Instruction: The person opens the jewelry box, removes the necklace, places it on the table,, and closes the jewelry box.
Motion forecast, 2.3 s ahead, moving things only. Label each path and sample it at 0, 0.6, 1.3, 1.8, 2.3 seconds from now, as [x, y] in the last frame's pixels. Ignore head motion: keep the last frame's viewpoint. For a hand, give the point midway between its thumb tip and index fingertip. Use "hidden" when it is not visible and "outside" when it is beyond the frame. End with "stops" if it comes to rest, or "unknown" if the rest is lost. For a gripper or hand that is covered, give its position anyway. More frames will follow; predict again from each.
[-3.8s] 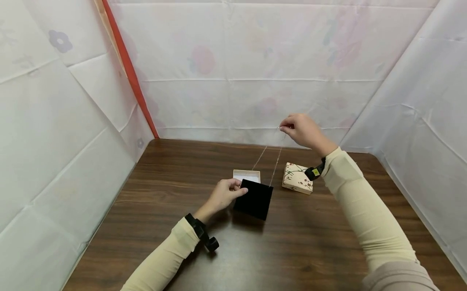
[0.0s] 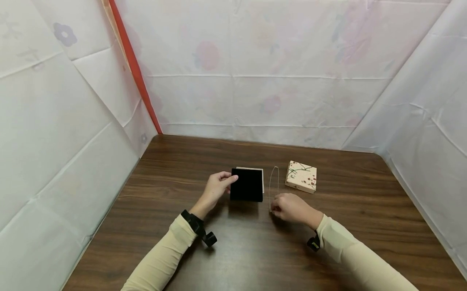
right hand: [268, 213] [269, 224] [266, 225] [260, 217] [260, 204]

